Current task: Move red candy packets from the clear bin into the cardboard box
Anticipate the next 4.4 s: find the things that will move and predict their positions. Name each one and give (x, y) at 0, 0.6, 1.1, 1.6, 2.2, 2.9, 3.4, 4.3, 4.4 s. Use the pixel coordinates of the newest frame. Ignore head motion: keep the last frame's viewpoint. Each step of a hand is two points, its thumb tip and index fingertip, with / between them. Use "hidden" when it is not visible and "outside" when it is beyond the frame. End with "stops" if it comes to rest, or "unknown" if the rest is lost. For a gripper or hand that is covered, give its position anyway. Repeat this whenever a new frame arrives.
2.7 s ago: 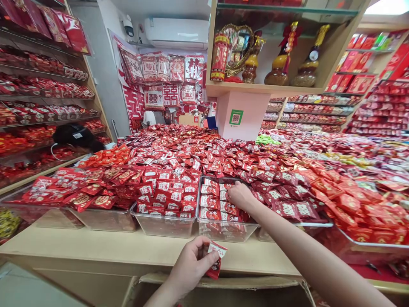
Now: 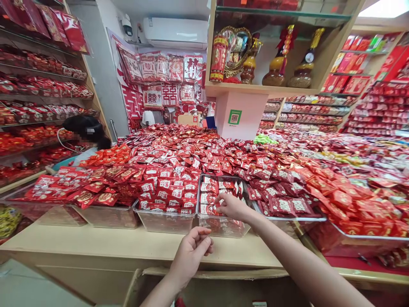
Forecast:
left hand: (209, 236)/(210, 233) (212, 238)/(213, 235) (212, 242)/(213, 238) (214, 243)/(215, 243) (214, 238)/(215, 241) (219, 248)/(219, 237) (217, 243)/(220, 238) (216, 245)/(216, 238) (216, 245)/(215, 239)
right hand: (219, 210)/(216, 204) (220, 293)/(221, 297) unknown

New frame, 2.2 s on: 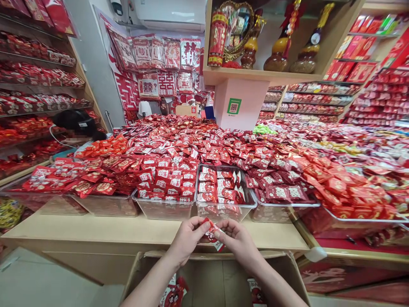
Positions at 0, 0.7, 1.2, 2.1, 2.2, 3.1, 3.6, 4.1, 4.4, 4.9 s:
red and white candy packet: (213, 234) (214, 228) (214, 230) (212, 233) (212, 232) (218, 168) (206, 168) stops
left hand: (211, 223)/(212, 226) (216, 232)/(216, 223) (214, 227)/(217, 224) (213, 229)/(213, 224) (213, 230)/(212, 224) stops
right hand: (215, 231)/(217, 230) (215, 235)/(219, 227) (218, 229)/(218, 225) (218, 232)/(218, 236) (220, 231)/(220, 237) (224, 168)/(224, 167) (211, 169)/(210, 167) (206, 172)/(214, 165) (204, 173)/(213, 166) (208, 174)/(213, 170)

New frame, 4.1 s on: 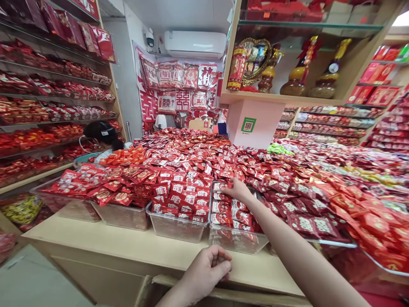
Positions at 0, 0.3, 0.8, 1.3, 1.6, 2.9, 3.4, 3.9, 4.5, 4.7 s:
left hand: (231, 263)/(231, 260) (232, 263)/(231, 261) (232, 263)/(230, 261) (232, 264)/(231, 261) (231, 263)/(231, 261) (230, 261)/(230, 260) (231, 263)/(230, 261) (216, 239)/(228, 256) (232, 251)/(237, 252) (237, 261)/(238, 255)
right hand: (222, 189)/(229, 182) (220, 191)/(228, 184) (223, 191)/(229, 188) (226, 193)/(230, 188) (225, 189)/(232, 192) unknown

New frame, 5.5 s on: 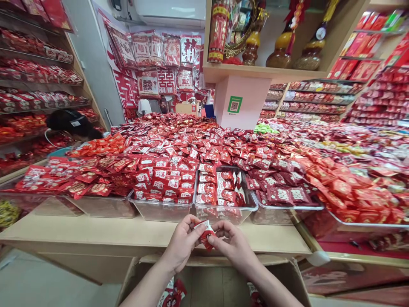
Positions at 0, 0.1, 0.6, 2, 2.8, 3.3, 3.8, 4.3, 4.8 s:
red and white candy packet: (206, 235) (207, 234) (249, 188) (247, 197) hidden hidden hidden hidden hidden
left hand: (205, 224)/(201, 227) (205, 224)/(201, 226) (210, 230)/(208, 230) (211, 233)/(211, 233) (211, 232)/(209, 233) (210, 234)/(209, 234) (201, 220)/(212, 232) (214, 233)/(216, 223) (209, 230)/(205, 230)
right hand: (210, 237)/(212, 234) (210, 237)/(211, 235) (252, 189)/(253, 184) (248, 195)/(248, 193) unknown

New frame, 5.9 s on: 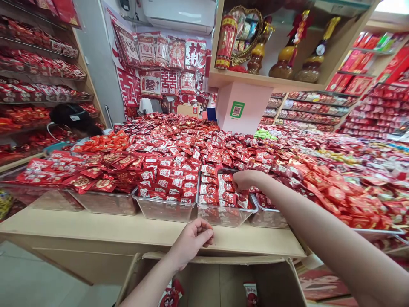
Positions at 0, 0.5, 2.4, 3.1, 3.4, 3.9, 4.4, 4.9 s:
red and white candy packet: hidden hidden hidden (214, 229) (219, 239) (235, 190) (214, 175) (207, 180)
left hand: (214, 230)/(212, 231) (215, 231)/(213, 232) (210, 226)/(214, 230) (219, 235)/(221, 229) (225, 242)/(228, 234) (212, 227)/(213, 233) (215, 236)/(215, 235) (212, 238)/(214, 233)
right hand: (243, 189)/(241, 192) (239, 198)/(234, 194) outside (222, 236)/(229, 241) (224, 235)/(222, 229) (233, 191)/(237, 191) (210, 176)/(217, 175) (209, 178)/(215, 185)

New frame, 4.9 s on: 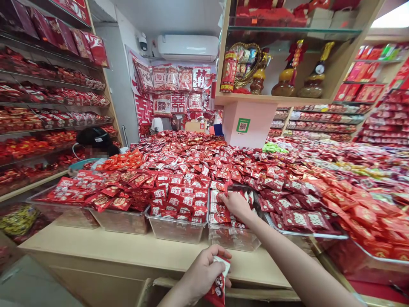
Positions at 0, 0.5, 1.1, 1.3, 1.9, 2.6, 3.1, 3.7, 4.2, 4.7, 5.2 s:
red and white candy packet: (218, 282) (217, 281) (219, 282) (218, 283) (218, 281) (219, 271) (219, 273) (219, 274) (220, 273) (220, 256) (221, 257)
left hand: (226, 263)/(229, 258) (226, 266)/(229, 258) (228, 265)/(230, 258) (228, 264)/(230, 258) (226, 261)/(228, 256) (224, 257)/(222, 242) (225, 259)/(224, 245) (226, 259)/(225, 248) (227, 256)/(224, 246) (215, 239)/(216, 230) (222, 247)/(217, 247)
right hand: (220, 194)/(227, 202) (221, 196)/(224, 200) (219, 202)/(225, 203) (220, 209)/(225, 206) (219, 209)/(223, 208) (219, 209)/(221, 204) (240, 191)/(242, 185) (239, 190)/(237, 191) (238, 193)/(237, 188) (226, 262)/(226, 259) (223, 261)/(226, 267)

